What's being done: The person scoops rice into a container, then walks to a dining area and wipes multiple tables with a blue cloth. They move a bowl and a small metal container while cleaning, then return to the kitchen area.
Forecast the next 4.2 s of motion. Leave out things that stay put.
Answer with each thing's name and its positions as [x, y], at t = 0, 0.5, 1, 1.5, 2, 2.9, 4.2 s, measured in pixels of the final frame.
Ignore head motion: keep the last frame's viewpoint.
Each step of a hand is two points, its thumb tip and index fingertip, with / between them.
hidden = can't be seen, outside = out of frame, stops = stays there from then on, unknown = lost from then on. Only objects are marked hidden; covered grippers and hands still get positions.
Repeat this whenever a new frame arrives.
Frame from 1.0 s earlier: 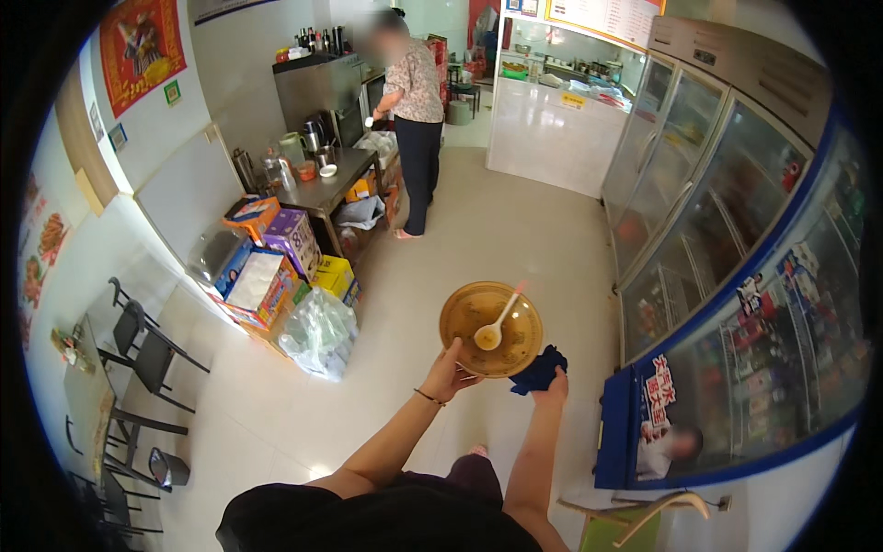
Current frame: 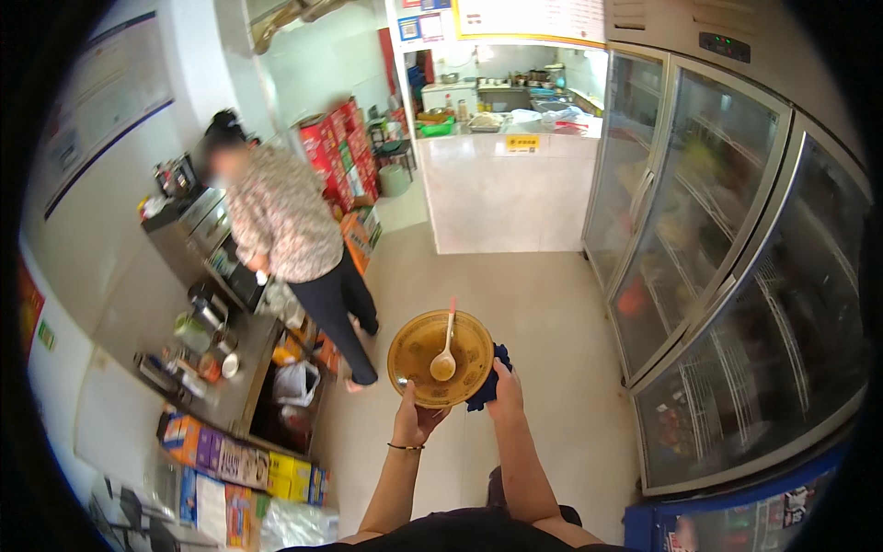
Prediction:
yellow-brown bowl with white spoon: [440, 359] [412, 218] [381, 165] [361, 143] [353, 133] [385, 107] [468, 87]
dark blue cloth: [490, 379] [449, 246] [408, 183] [381, 158] [371, 148] [397, 114] [488, 112]
left hand: [408, 381]/[426, 377] [389, 248]/[403, 248] [365, 189]/[375, 190] [348, 164]/[356, 166] [342, 149]/[349, 152] [374, 116]/[381, 118] [459, 92]/[464, 96]
right hand: [498, 358]/[492, 352] [450, 229]/[447, 228] [409, 172]/[407, 173] [382, 148]/[379, 153] [373, 139]/[370, 142] [400, 108]/[399, 112] [493, 109]/[492, 108]

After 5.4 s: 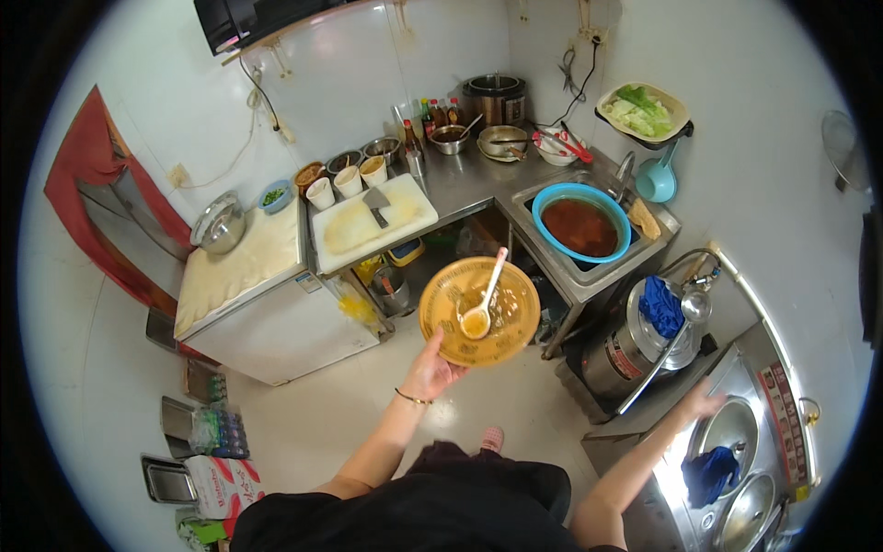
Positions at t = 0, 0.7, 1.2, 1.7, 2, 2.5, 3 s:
yellow-brown bowl with white spoon: [479, 310] [456, 210] [455, 193] [449, 185] stops
left hand: [438, 330]/[462, 333] [435, 222]/[449, 228] [437, 204]/[451, 209] [499, 217]/[503, 228] [519, 218]/[517, 228] [517, 217]/[515, 221] [494, 161]/[494, 163]
right hand: [708, 381]/[720, 392] [575, 266]/[575, 271] [581, 282]/[580, 290] [584, 275]/[580, 280] [581, 273]/[579, 277] [579, 270]/[575, 278] [597, 270]/[610, 283]

